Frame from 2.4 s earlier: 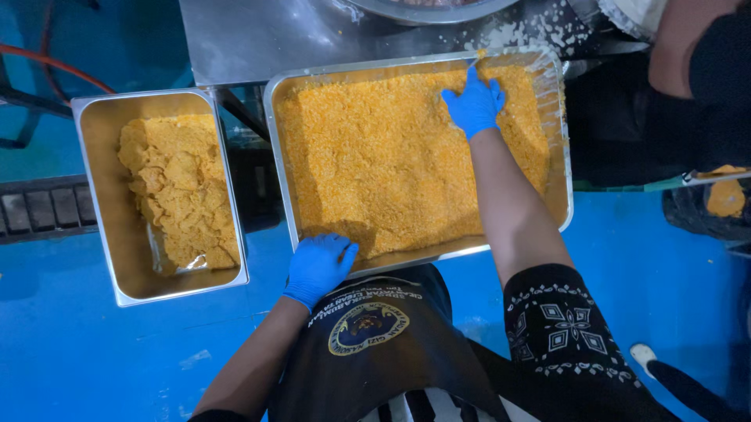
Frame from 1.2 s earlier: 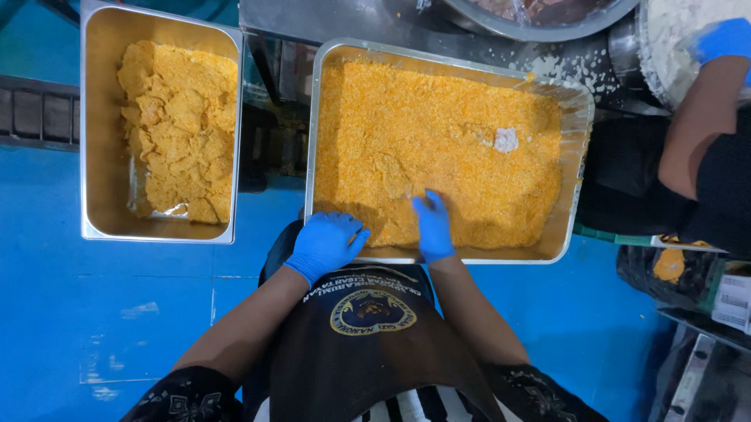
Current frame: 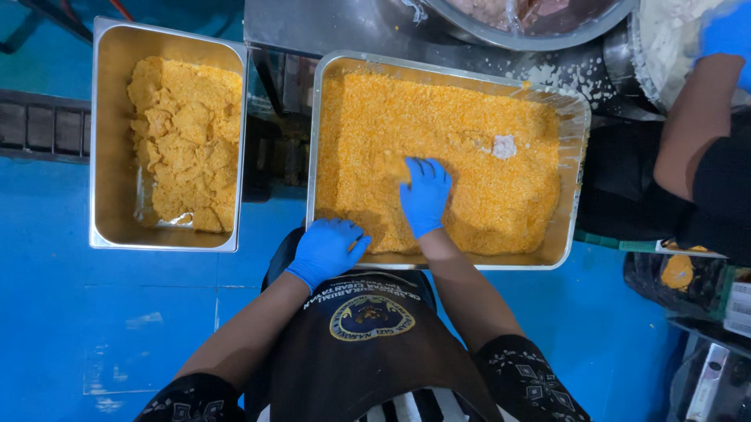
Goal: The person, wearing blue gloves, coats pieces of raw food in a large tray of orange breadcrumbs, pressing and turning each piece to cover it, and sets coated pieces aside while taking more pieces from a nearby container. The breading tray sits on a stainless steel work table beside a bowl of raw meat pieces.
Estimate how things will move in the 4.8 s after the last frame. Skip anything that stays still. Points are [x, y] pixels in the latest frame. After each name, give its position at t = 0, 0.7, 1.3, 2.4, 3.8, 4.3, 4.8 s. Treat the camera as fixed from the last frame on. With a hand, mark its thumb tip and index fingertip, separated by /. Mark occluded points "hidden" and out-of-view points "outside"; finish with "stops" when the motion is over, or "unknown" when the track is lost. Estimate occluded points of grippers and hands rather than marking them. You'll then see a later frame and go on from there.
breaded meat cutlet: [402, 171] [398, 167] [392, 162] [382, 161] hidden hidden hidden
broad breaded meat cutlet: hidden hidden hidden hidden [508, 227] [441, 203] [408, 192]
right hand: [400, 183]/[407, 155] [432, 173]/[437, 169] [357, 173]/[376, 136] [394, 162]/[397, 158] [498, 225]/[506, 212] [479, 218]/[486, 195] [457, 200]/[457, 187]

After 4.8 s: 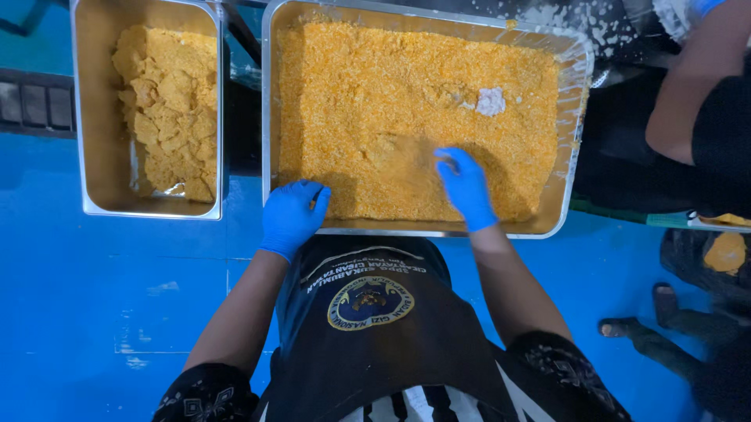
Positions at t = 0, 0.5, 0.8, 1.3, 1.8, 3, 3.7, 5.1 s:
broad breaded meat cutlet: [385, 155] [374, 153] [395, 139] [388, 142] [399, 137] [387, 143] [406, 135] [378, 135]
right hand: [437, 163]/[438, 149] [344, 188]/[355, 132] [391, 155]/[394, 125] [430, 154]/[452, 127] [371, 174]/[386, 126] [413, 138]/[412, 126] [374, 154]/[395, 112] [439, 149]/[426, 146]

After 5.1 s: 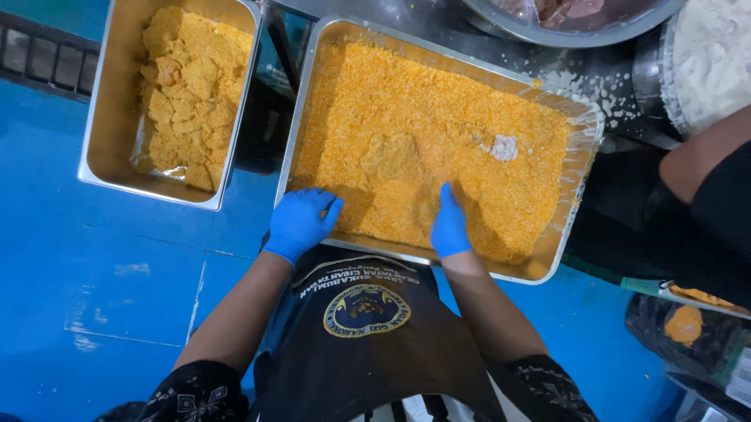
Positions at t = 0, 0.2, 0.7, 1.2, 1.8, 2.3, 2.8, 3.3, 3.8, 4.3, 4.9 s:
broad breaded meat cutlet: [392, 157] [392, 157] [385, 154] [412, 147] [466, 162] [312, 127] [191, 174] stops
oval breaded meat cutlet: hidden hidden hidden hidden hidden hidden hidden hidden [526, 208] [499, 201] [398, 158]
left hand: [340, 202]/[330, 206] [340, 203]/[330, 207] [339, 205]/[330, 207] [341, 203]/[330, 208] [346, 220]/[336, 221] [350, 234]/[344, 229] [344, 230]/[337, 229] [341, 208]/[337, 204] [340, 206]/[340, 195] stops
right hand: [449, 182]/[436, 177] [438, 168]/[424, 166] [340, 181]/[366, 132] [394, 149]/[407, 138] [448, 171]/[460, 168] [277, 128]/[272, 116] [347, 152]/[350, 149] [381, 191]/[411, 169] [517, 199]/[539, 202] [510, 191]/[506, 214] [448, 184]/[454, 185]

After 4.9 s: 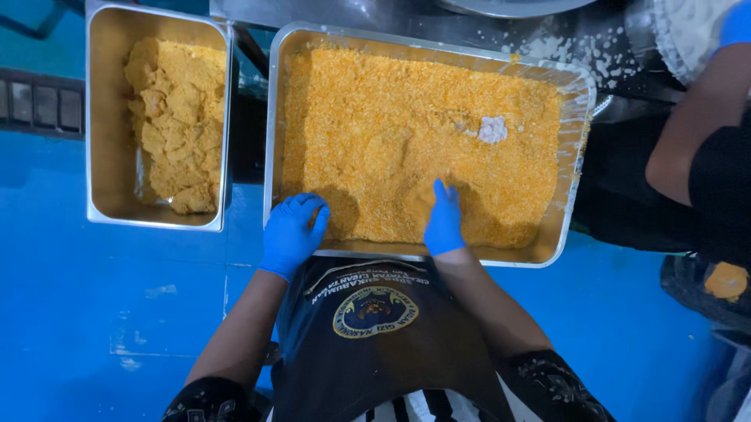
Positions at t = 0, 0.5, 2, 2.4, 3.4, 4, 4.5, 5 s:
oval breaded meat cutlet: [387, 155] [390, 147] [387, 149] [378, 152] [380, 157] [394, 152] [382, 149] [401, 144]
right hand: [440, 175]/[449, 174] [352, 174]/[383, 126] [392, 168]/[407, 137] [337, 183]/[357, 131] [406, 178]/[420, 162] [362, 172]/[384, 125] [355, 171]/[359, 132] [383, 158]/[389, 143]

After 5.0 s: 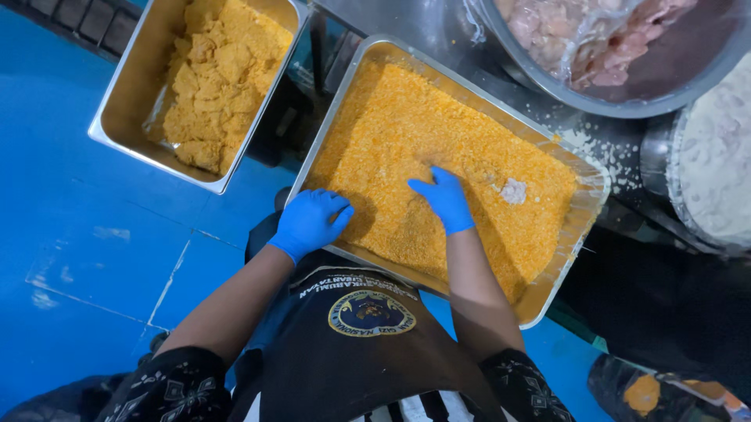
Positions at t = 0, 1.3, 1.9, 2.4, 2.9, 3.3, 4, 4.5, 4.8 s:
oval breaded meat cutlet: [427, 175] [159, 128] stops
small battered meat piece: [513, 191] [513, 191] [513, 191] [513, 191] [513, 191] [514, 175] [409, 183] [409, 183] [396, 179]
right hand: [411, 181]/[419, 170] [347, 159]/[355, 146] [420, 250]/[440, 222] [501, 219]/[505, 217] [491, 194]/[499, 188] [477, 173]/[492, 158] [434, 209]/[424, 205] [381, 188]/[413, 153] [352, 210]/[378, 161]

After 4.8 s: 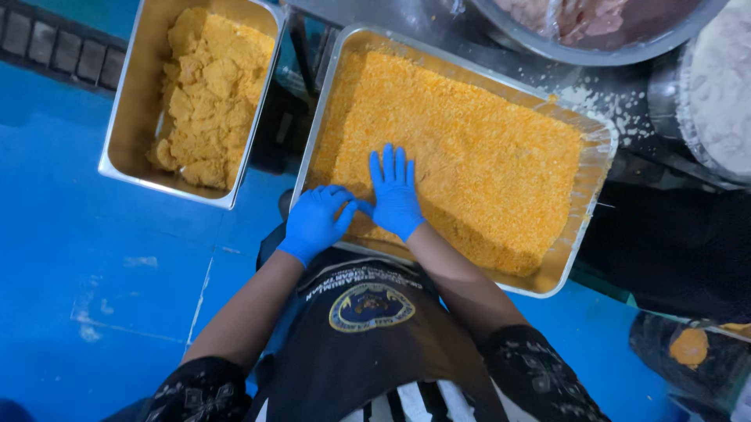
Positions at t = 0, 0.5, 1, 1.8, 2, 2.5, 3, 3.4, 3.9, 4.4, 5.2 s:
small battered meat piece: [394, 168] [410, 166] [410, 168] [411, 168] [411, 168] [412, 168] [434, 165] [412, 175] [392, 170] [400, 169] [471, 182]
left hand: [354, 207]/[351, 202] [352, 206]/[351, 201] [352, 206]/[350, 203] [353, 206]/[351, 203] [352, 207]/[350, 203] [352, 207]/[349, 203] [353, 207]/[350, 204] [353, 206]/[350, 204] [353, 206]/[348, 204] [353, 207]/[349, 206] [359, 218]/[355, 217]
right hand: [358, 205]/[375, 152] [399, 189]/[402, 160] [397, 194]/[395, 158] [436, 198]/[424, 195] [435, 180]/[439, 164] [369, 195]/[397, 147] [414, 185]/[416, 158] [437, 181]/[445, 162] [414, 188]/[433, 168] [376, 190]/[386, 151] [462, 178]/[470, 164]

